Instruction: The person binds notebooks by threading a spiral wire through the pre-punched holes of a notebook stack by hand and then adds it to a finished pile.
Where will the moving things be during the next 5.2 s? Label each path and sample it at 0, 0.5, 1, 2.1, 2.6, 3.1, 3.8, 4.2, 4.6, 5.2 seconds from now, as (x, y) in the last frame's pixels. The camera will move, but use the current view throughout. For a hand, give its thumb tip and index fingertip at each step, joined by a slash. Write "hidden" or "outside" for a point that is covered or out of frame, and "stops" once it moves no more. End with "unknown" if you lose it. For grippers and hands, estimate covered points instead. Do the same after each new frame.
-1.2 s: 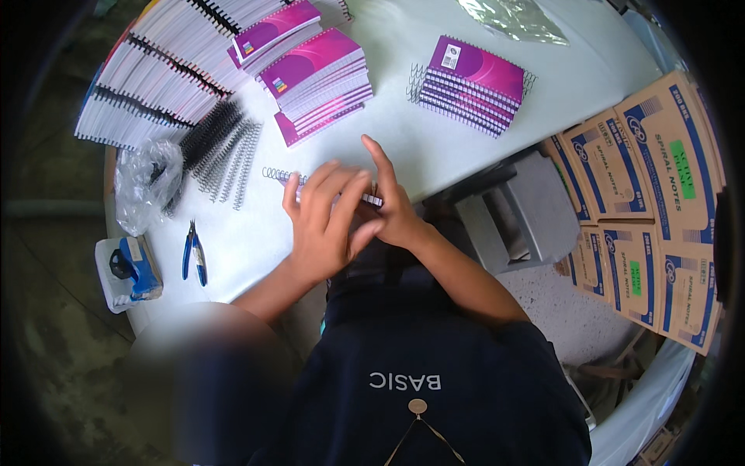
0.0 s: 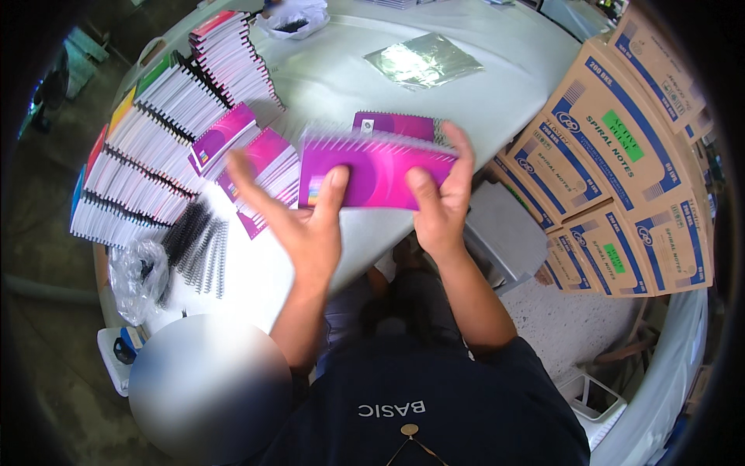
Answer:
purple spiral notebook: (375, 172) (414, 126) (390, 130) stops
purple notebook: (254, 162) (254, 162) (254, 162) (321, 239) (321, 235) (318, 236) (310, 273) (309, 304) (314, 304) (303, 302)
black spiral wire coil: hidden hidden hidden (224, 240) (244, 268) (241, 249) (249, 261) (257, 301) (257, 299) (258, 295)
left hand: (362, 170)/(292, 138) (391, 130)/(376, 118) (332, 140)/(314, 129) (230, 245)/(224, 242) (261, 236)/(272, 261) (266, 244)/(263, 228) (316, 322)/(265, 276) (317, 327)/(253, 286) (325, 316)/(259, 272) (347, 321)/(289, 275)
right hand: (403, 174)/(430, 124) (441, 138)/(456, 128) (449, 148)/(458, 148) (325, 241)/(311, 225) (327, 238)/(315, 223) (323, 240)/(311, 228) (318, 280)/(299, 266) (319, 300)/(293, 290) (319, 297)/(297, 288) (310, 301)/(288, 288)

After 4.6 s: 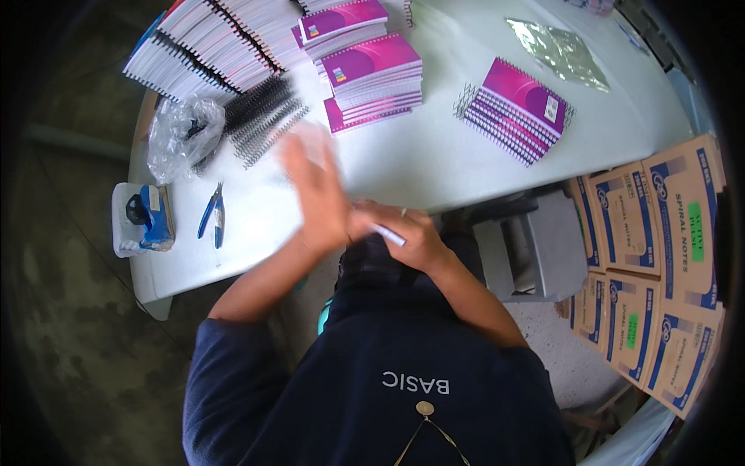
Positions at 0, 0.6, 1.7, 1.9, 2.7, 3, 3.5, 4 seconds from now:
purple notebook: (375, 227) (363, 221) (536, 72) (529, 94) (524, 97) stops
black spiral wire coil: (314, 199) (317, 195) (529, 86) (521, 111) (516, 114) stops
purple notebook: (370, 59) (370, 59) (370, 59) (370, 59) (370, 59) (370, 59) (378, 58) (412, 151)
left hand: (384, 244)/(335, 169) (403, 259)/(369, 185) (487, 85)/(491, 57) (503, 94)/(491, 62) (469, 64)/(470, 84) (471, 62)/(467, 93) (418, 68)/(398, 29) (319, 142)/(315, 122)
right hand: (382, 222)/(366, 203) (371, 222)/(356, 200) (554, 124)/(558, 97) (563, 136)/(576, 112) (543, 122)/(564, 127) (539, 123)/(557, 123) (544, 150)/(573, 151) (421, 154)/(415, 132)

